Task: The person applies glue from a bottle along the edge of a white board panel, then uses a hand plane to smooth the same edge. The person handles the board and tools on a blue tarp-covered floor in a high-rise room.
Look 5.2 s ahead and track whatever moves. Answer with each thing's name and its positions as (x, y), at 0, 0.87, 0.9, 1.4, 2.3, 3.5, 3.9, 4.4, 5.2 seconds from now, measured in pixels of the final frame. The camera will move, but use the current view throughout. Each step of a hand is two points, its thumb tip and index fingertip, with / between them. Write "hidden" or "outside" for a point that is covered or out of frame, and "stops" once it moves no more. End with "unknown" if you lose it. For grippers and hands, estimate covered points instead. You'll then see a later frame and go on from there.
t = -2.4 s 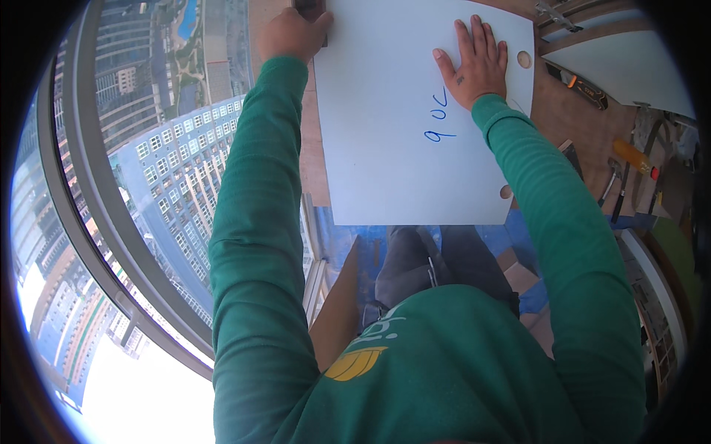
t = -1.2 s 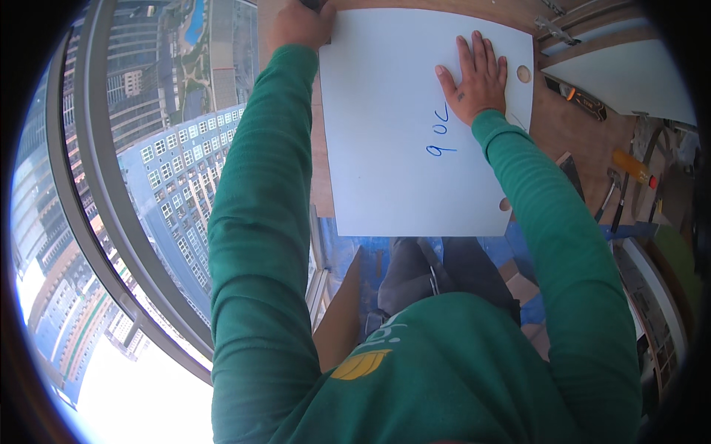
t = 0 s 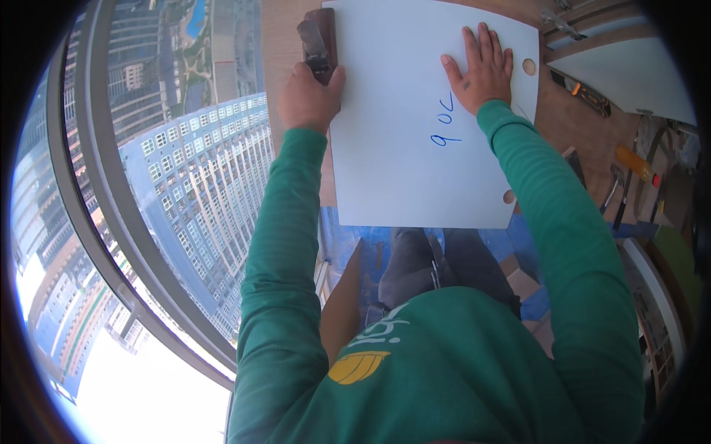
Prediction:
wooden hand plane: (321, 55) outside outside (321, 4) (323, 88) (321, 21) (323, 66) (320, 37) (330, 20)
left hand: (342, 72)/(311, 80) (336, 1)/(300, 7) outside/(299, 6) (337, 4)/(302, 10) (347, 106)/(314, 114) (339, 20)/(305, 27) (343, 86)/(313, 92) (344, 52)/(311, 62) outside/(304, 4)

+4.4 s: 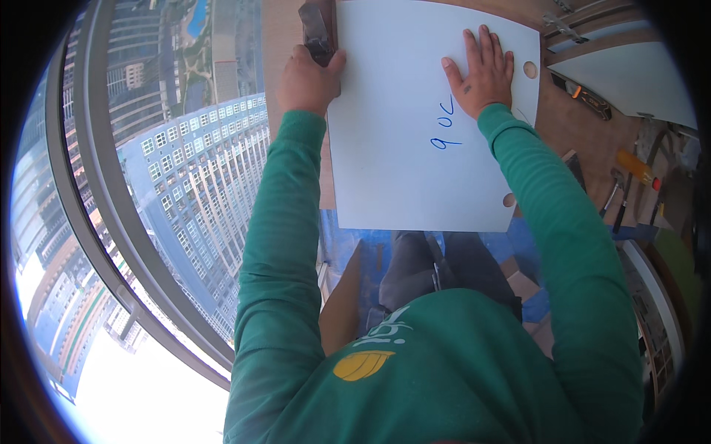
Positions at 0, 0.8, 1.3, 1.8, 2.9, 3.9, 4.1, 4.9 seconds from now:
wooden hand plane: (320, 39) (330, 22) (323, 27) (324, 92) (320, 54) (333, 204) (329, 153) (321, 79)
left hand: (345, 54)/(311, 64) outside/(304, 5) (342, 34)/(309, 38) (346, 113)/(315, 119) (342, 72)/(309, 78) (352, 219)/(322, 213) (349, 171)/(317, 161) (344, 87)/(311, 90)

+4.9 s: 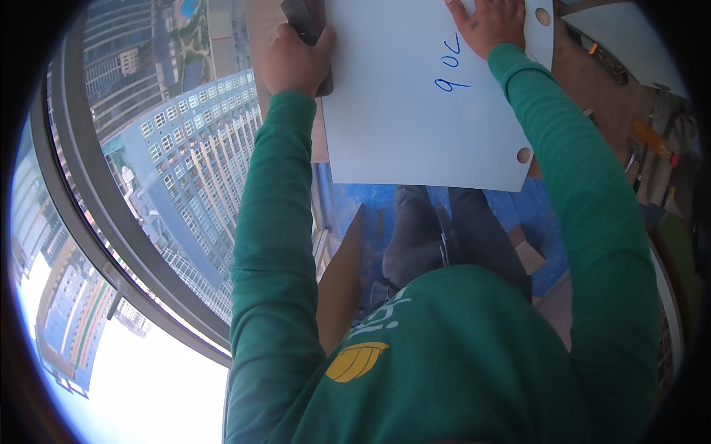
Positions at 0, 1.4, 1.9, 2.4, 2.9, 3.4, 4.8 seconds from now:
wooden hand plane: (308, 26) (311, 13) (317, 112) (324, 164) (323, 104) (325, 42) (319, 43)
left hand: (333, 32)/(297, 38) (328, 7)/(292, 14) (339, 117)/(308, 121) (343, 172)/(316, 177) outside (347, 46)/(314, 51) (319, 6)/(290, 11)

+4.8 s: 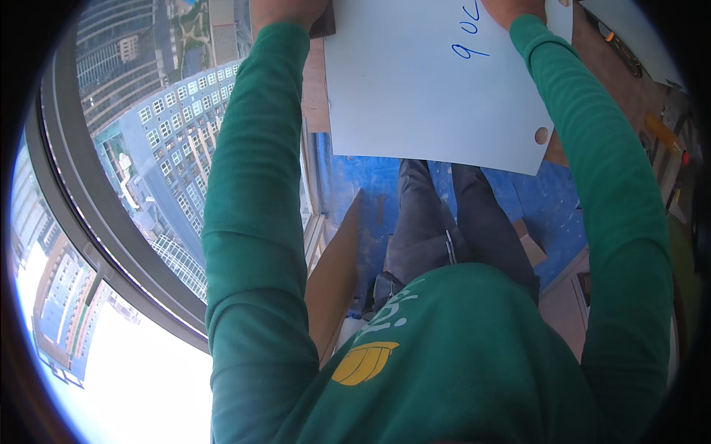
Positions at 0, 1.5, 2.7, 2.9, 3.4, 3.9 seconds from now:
wooden hand plane: (324, 16) (336, 238) (553, 302) (566, 374) (541, 394) (514, 377)
left hand: outside (354, 242)/(330, 238) (531, 336)/(502, 280) (567, 385)/(568, 329) (548, 400)/(538, 364) (521, 396)/(523, 369)
right hand: outside outside (561, 322)/(577, 304) (581, 362)/(612, 370) (562, 382)/(569, 382) (548, 351)/(547, 351)

